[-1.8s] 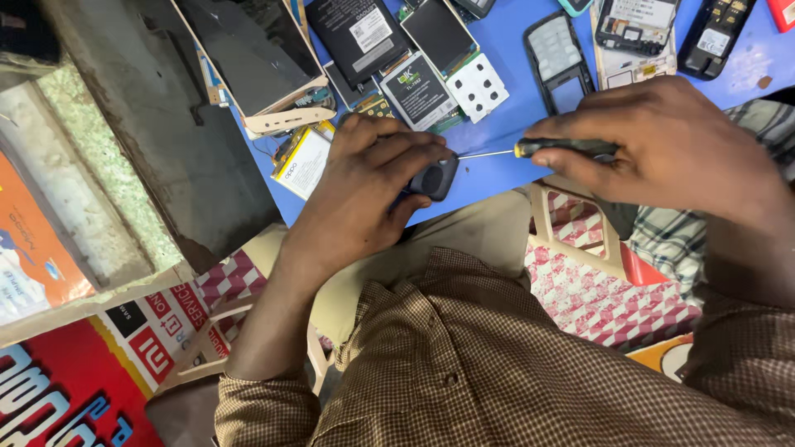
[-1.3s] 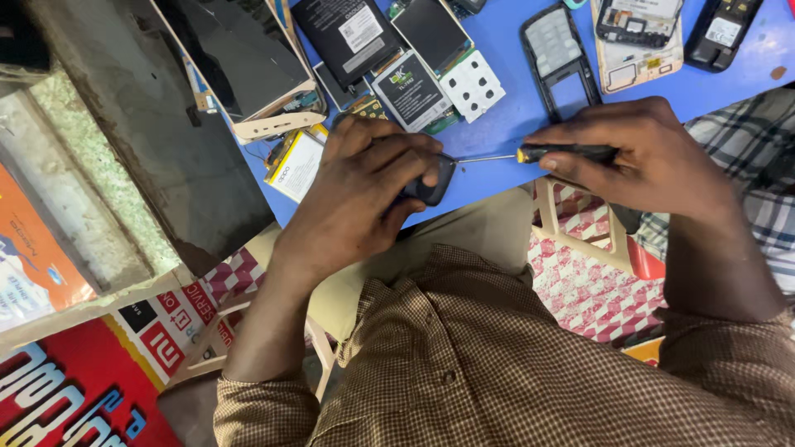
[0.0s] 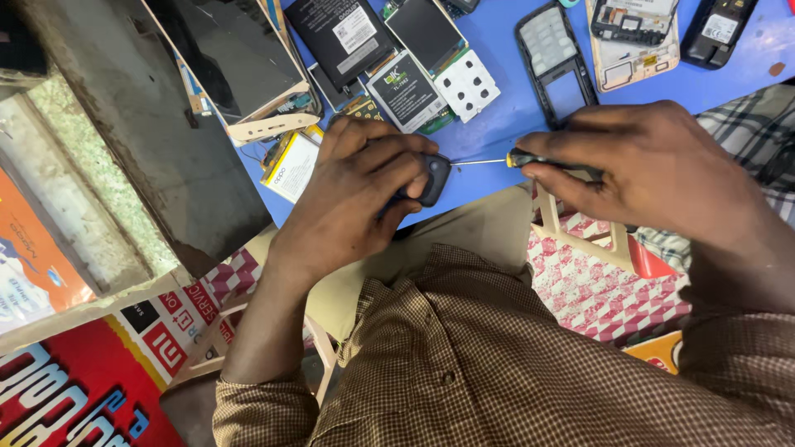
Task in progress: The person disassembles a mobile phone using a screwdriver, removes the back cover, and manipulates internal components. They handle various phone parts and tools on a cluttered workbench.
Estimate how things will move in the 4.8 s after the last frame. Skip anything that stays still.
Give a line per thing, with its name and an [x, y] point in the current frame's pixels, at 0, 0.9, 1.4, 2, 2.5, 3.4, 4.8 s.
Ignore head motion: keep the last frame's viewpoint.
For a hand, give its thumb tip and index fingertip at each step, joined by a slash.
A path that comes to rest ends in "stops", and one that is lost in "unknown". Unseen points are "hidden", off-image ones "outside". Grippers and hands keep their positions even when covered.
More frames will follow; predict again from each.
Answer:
black phone with open back: [427, 181] [426, 186] [422, 195] [418, 192] [390, 193] [343, 183] [378, 176]
black and yellow screwdriver: [532, 159] hidden hidden [484, 149] [533, 146] [462, 198] [456, 167]
left hand: [415, 213]/[412, 190] [412, 214]/[408, 191] [411, 217]/[413, 186] [409, 226]/[420, 166] [408, 220]/[364, 92] [293, 161]/[338, 141] [302, 121]/[367, 105]
right hand: [530, 179]/[527, 148] [491, 219]/[517, 219] [519, 203]/[474, 173] [548, 179]/[504, 143] [539, 164]/[528, 160] [442, 209]/[445, 165] [456, 185]/[441, 160]

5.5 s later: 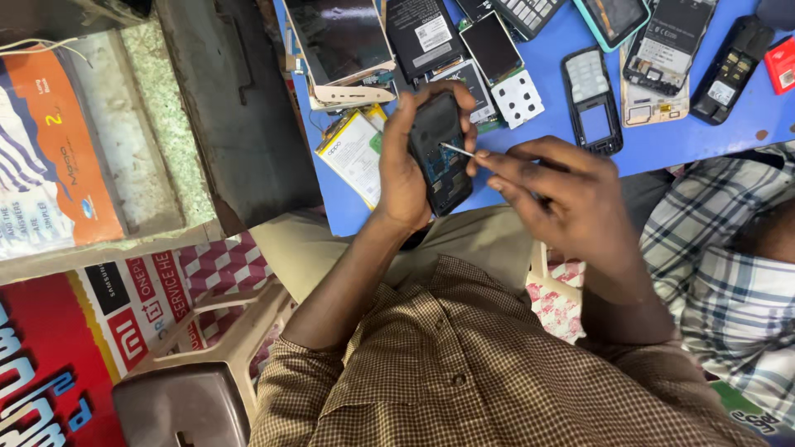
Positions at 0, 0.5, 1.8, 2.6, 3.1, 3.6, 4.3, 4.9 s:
black phone with open back: [440, 153] [445, 155] [433, 147] [428, 151] [431, 144] [439, 155] [429, 153] [422, 152]
black and yellow screwdriver: [494, 161] [509, 148] [562, 171] [476, 164] [478, 174] [514, 172] [506, 206] [499, 203]
left hand: [396, 91]/[466, 105] [410, 88]/[474, 109] [352, 80]/[428, 86] [337, 106]/[425, 87] [343, 114]/[428, 90] [359, 97]/[445, 98] [351, 86]/[432, 84] [346, 81]/[429, 93]
right hand: [491, 180]/[483, 153] [522, 174]/[480, 143] [545, 182]/[551, 142] [475, 191]/[470, 159] [479, 186]/[471, 162] [502, 179]/[492, 157] [481, 221]/[495, 185] [478, 217]/[493, 187]

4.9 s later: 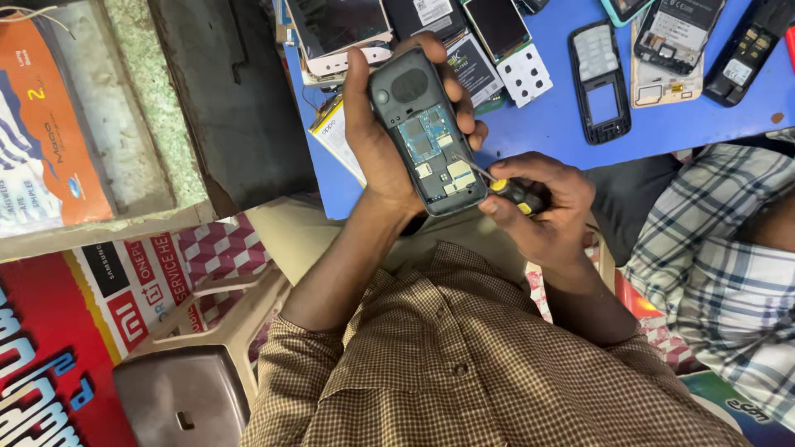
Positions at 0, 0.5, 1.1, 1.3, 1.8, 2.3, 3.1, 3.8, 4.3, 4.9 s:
black phone with open back: [427, 133] [436, 88] [427, 108] [433, 123] [414, 116] [442, 115] [462, 114] [469, 134] [486, 137] [486, 126]
black and yellow screwdriver: [507, 189] [520, 158] [576, 154] [587, 175] [567, 178] [579, 178] [619, 141] [621, 130] [647, 114] [616, 135]
white and yellow Oppo battery: [337, 138] [337, 138] [337, 138] [337, 138] [337, 138] [337, 138] [357, 136] [344, 139] stops
left hand: [347, 54]/[437, 68] [452, 106]/[445, 42] [341, 45]/[443, 22] [361, 53]/[456, 51] [362, 50]/[419, 60] [395, 72]/[422, 32] [510, 165]/[505, 127] [553, 185]/[526, 132] [584, 160]/[559, 100] [448, 183]/[460, 163]
right hand: [485, 203]/[501, 172] [503, 172]/[523, 134] [560, 167]/[579, 137] [574, 192]/[590, 167] [555, 181]/[556, 162] [569, 183]/[565, 163] [622, 158]/[693, 104] [637, 140]/[713, 95] [663, 125]/[755, 86] [642, 134]/[714, 93]

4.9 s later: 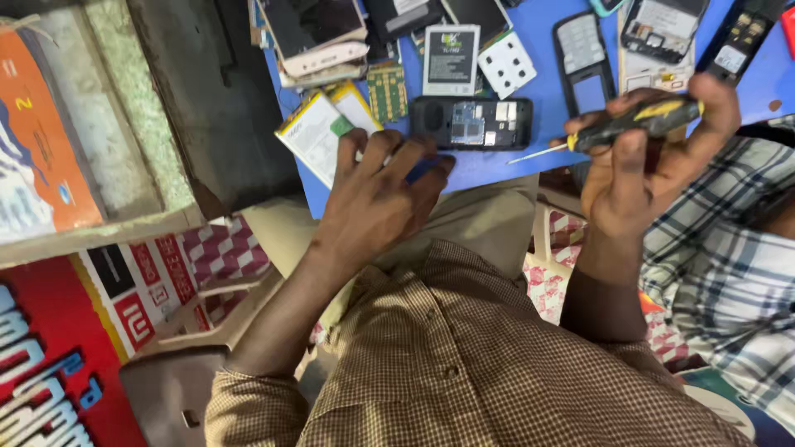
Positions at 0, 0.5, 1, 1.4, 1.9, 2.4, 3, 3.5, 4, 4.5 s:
black and yellow screwdriver: [609, 130] [619, 125] [623, 94] [607, 91] [595, 92] [584, 93] [574, 107] [563, 103] [582, 78] [587, 83]
left hand: [436, 183]/[446, 162] [431, 189]/[406, 155] [507, 156]/[495, 123] [501, 161]/[492, 131] [498, 162]/[490, 131] [494, 161]/[488, 131] [493, 164]/[484, 132] [489, 167]/[483, 135] [495, 159]/[487, 130] [492, 161]/[483, 132]
right hand: [635, 129]/[709, 85] [642, 131]/[721, 85] [622, 105]/[711, 61] [602, 106]/[677, 62] [595, 93]/[667, 51] [572, 93]/[636, 56] [539, 103]/[584, 75] [559, 105]/[626, 70] [573, 86]/[634, 51] [575, 76]/[634, 54]

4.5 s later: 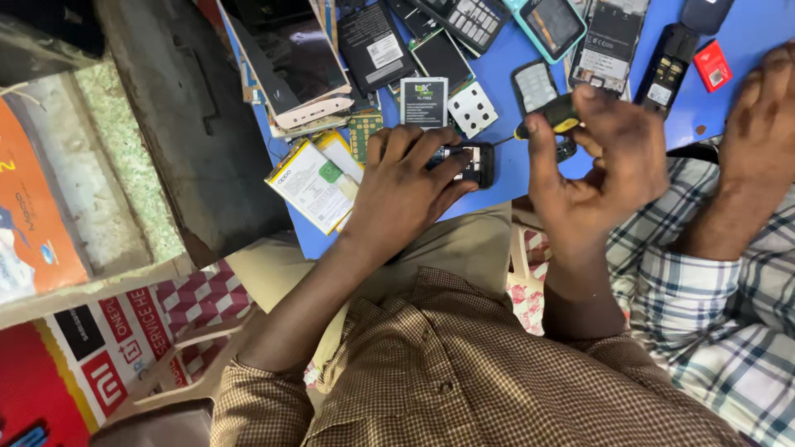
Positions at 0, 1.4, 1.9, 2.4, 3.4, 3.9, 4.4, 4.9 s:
black phone with open back: [447, 163] [462, 158] [465, 158] [464, 162] [452, 160] [452, 165] stops
black and yellow screwdriver: [544, 122] [596, 89] [653, 8] stops
red and black screwdriver: hidden hidden hidden hidden [521, 76] [530, 76] [594, 74] [603, 77]
left hand: [471, 190]/[460, 165] [477, 186]/[468, 159] [479, 187]/[475, 160] [479, 194]/[473, 161] [471, 182]/[458, 156] [472, 190]/[461, 167] [470, 232]/[466, 250] [487, 251]/[471, 270]
right hand: [534, 115]/[580, 96] [576, 105]/[655, 114] unknown

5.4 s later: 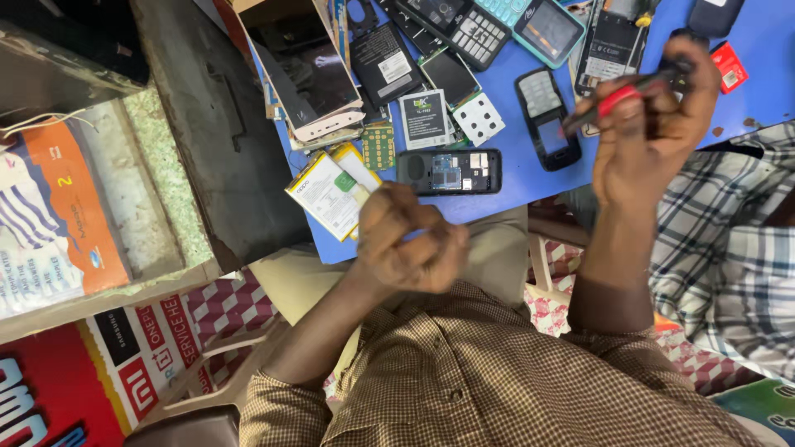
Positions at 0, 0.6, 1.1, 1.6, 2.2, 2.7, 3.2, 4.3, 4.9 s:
red and black screwdriver: [617, 101] [559, 119] [546, 136] [532, 134] [522, 129] [527, 135] [521, 124] [537, 124] [518, 131]
left hand: [451, 222]/[431, 237] [475, 198]/[469, 169] [475, 201]/[466, 173] [474, 201]/[468, 171] [475, 200]/[465, 174] stops
right hand: [628, 103]/[667, 70] [556, 121]/[612, 92] [531, 138]/[586, 126] [516, 134]/[565, 115] [506, 132]/[545, 116] [534, 135]/[575, 107] [516, 131]/[550, 109] [525, 139]/[576, 104] [510, 141]/[536, 114]

